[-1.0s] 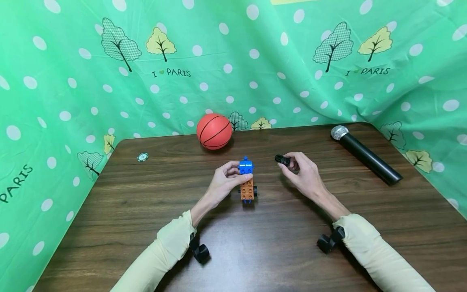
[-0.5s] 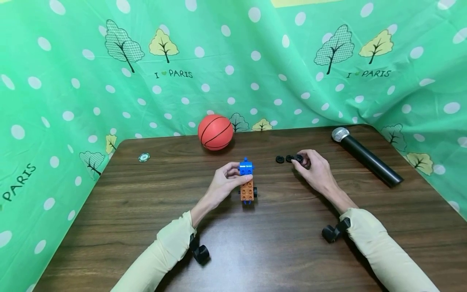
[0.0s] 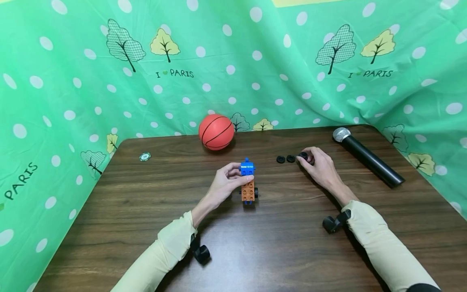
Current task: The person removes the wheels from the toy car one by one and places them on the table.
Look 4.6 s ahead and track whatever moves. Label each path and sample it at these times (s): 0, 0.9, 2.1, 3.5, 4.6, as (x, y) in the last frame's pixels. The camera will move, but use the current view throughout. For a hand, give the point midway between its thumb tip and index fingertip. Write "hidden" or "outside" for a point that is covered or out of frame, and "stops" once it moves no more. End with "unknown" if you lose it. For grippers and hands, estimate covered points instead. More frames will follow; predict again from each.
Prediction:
orange and blue toy block car: (247, 182) (247, 182) (248, 182) (249, 177) (250, 172)
right hand: (309, 156) (308, 157) (309, 154) (267, 177) (265, 178)

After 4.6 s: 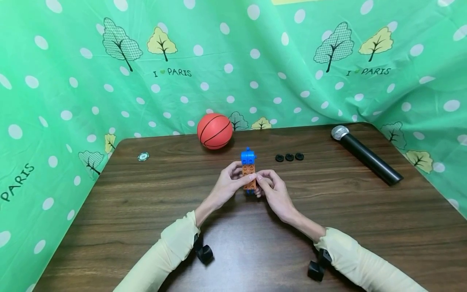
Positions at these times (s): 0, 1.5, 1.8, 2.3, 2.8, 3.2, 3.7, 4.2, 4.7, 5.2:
black toy wheel: hidden hidden hidden hidden hidden hidden (261, 179) (265, 179) (271, 178) (278, 174)
right hand: (264, 177) (263, 180) (262, 181) (262, 182) (263, 183) (262, 183) (265, 178) (269, 180) (274, 180) (282, 175)

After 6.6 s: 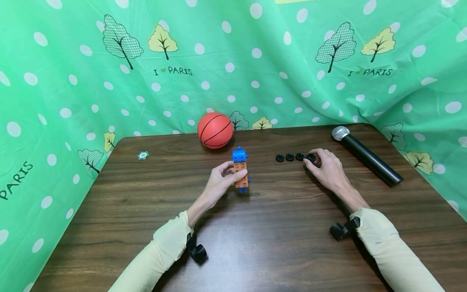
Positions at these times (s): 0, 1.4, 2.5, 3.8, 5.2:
orange and blue toy block car: (241, 170) (240, 171) (243, 175) (259, 184) (251, 179)
left hand: (250, 169) (250, 171) (254, 174) (252, 187) (242, 181)
right hand: (316, 157) (316, 155) (306, 161) (283, 186) (275, 180)

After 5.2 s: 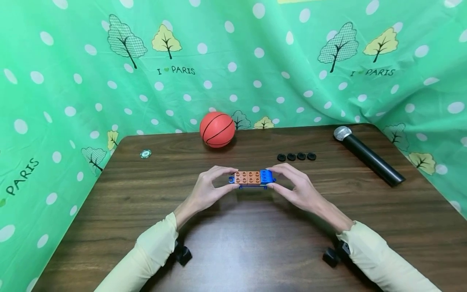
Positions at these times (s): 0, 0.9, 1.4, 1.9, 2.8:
orange and blue toy block car: (252, 178) (249, 169) (248, 168) stops
left hand: (244, 180) (243, 171) (241, 168) stops
right hand: (276, 179) (271, 171) (268, 168) (266, 166) (265, 166)

